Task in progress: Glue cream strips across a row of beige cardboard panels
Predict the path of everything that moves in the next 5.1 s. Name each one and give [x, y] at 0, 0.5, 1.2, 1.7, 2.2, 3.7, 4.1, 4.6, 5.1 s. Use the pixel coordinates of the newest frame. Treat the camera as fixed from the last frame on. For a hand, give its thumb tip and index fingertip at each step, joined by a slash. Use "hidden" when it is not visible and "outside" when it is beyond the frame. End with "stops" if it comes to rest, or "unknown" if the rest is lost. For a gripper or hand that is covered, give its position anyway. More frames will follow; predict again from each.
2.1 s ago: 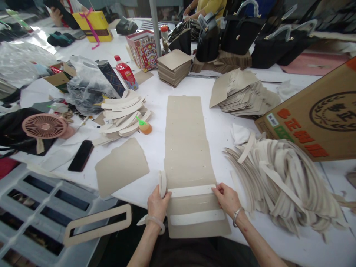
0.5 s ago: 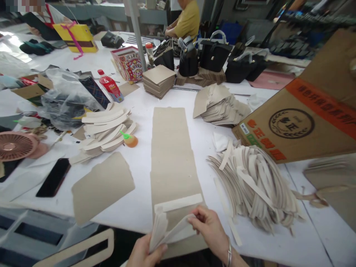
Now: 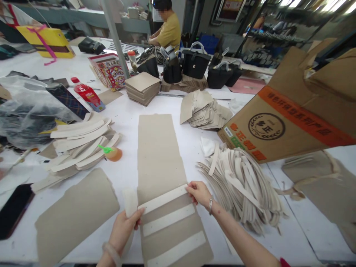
bundle of cream strips: [131, 203] [133, 194] [133, 194] [134, 194] [134, 193] [152, 200] [131, 195] [135, 171] [136, 171]
cream strip: [164, 199] [163, 192] stops
cream strip: hidden hidden hidden hidden hidden hidden [160, 191] [160, 173] [161, 172]
left hand: [144, 207]/[141, 219] [144, 199]/[139, 212] [141, 199]/[140, 208] [140, 199]/[140, 204] [140, 199]/[139, 204] [163, 208]/[163, 204] [141, 205]/[138, 210] [143, 176]/[140, 184] [143, 176]/[138, 185]
right hand: [186, 188]/[189, 192] [185, 183]/[186, 188] [185, 184]/[187, 190] [183, 184]/[186, 190] [184, 184]/[186, 190] [162, 203]/[160, 202] [178, 179]/[181, 180] [180, 166]/[182, 168] [181, 166]/[181, 168]

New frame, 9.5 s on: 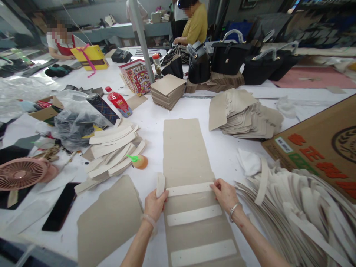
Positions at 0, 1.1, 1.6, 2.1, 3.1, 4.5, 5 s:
bundle of cream strips: [160, 185] [161, 182] [163, 182] [161, 183] [161, 182] [157, 186] [160, 162]
cream strip: hidden hidden hidden hidden hidden [183, 193] [186, 169]
left hand: [166, 191]/[165, 199] [166, 188]/[166, 194] [167, 188]/[166, 194] [168, 187]/[165, 197] [166, 188]/[164, 191] [166, 199]/[162, 199] [168, 169]/[164, 174]
right hand: [213, 184]/[215, 189] [213, 185]/[215, 190] [213, 184]/[215, 189] [214, 185]/[215, 189] [214, 186]/[212, 188] [204, 185]/[207, 186] [207, 167]/[210, 169]

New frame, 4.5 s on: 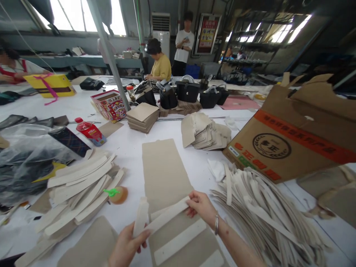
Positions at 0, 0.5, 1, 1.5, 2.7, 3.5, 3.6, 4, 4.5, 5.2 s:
bundle of cream strips: [141, 217] [142, 190] [143, 187] [141, 187] [144, 187] [144, 186] [148, 187] [154, 193] [151, 196] [159, 203]
cream strip: [168, 215] [174, 183] [173, 180] [170, 180] [165, 180] [161, 179] [159, 176] [165, 168] stops
left hand: [152, 228]/[148, 231] [151, 194]/[147, 202] [151, 191]/[147, 200] [150, 191]/[146, 200] [148, 192]/[147, 197] [149, 191]/[147, 195] [153, 192]/[153, 195] [159, 198]/[160, 197] [159, 202]/[161, 204] [165, 209]/[169, 215]
right hand: [186, 200]/[189, 201] [187, 182]/[190, 184] [187, 181]/[189, 184] [187, 182]/[189, 184] [187, 182]/[189, 184] [179, 181]/[179, 181] [169, 185]/[168, 177] [160, 194]/[158, 188] [172, 188]/[174, 190] [167, 192]/[166, 181]

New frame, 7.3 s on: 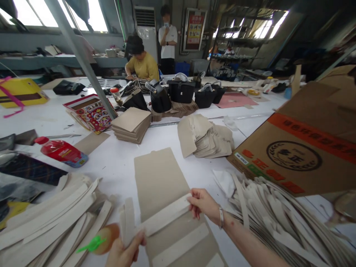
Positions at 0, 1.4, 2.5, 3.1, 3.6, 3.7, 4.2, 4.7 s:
bundle of cream strips: [127, 222] [134, 197] [136, 195] [137, 196] [137, 196] [137, 196] [141, 193] [143, 192]
cream strip: [165, 215] [163, 193] stops
left hand: [146, 231]/[144, 247] [144, 202]/[141, 213] [142, 204]/[142, 208] [144, 201]/[142, 209] [145, 201]/[142, 210] [145, 201]/[142, 209] [144, 203]/[143, 205] [146, 202]/[144, 203]
right hand: [186, 197]/[190, 201] [183, 182]/[186, 187] [183, 182]/[187, 188] [184, 183]/[186, 187] [184, 183]/[186, 187] [184, 183]/[186, 186] [183, 183]/[181, 183] [179, 183]/[181, 183]

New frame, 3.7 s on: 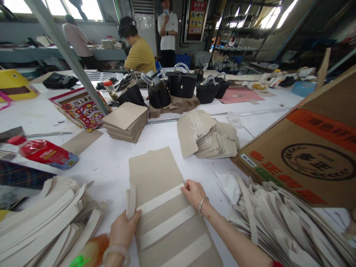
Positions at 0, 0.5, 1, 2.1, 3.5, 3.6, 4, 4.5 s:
bundle of cream strips: [131, 202] [135, 200] [137, 199] [124, 184] [126, 181] stops
left hand: [139, 209]/[136, 218] [137, 212]/[137, 213] [140, 210]/[139, 211] [133, 189]/[134, 193] [134, 185]/[132, 193] [134, 185]/[132, 192] [133, 186]/[131, 190] [133, 186]/[130, 190]
right hand: [183, 188]/[185, 192] [183, 188]/[180, 188] [178, 188]/[180, 188] [174, 169]/[177, 171] stops

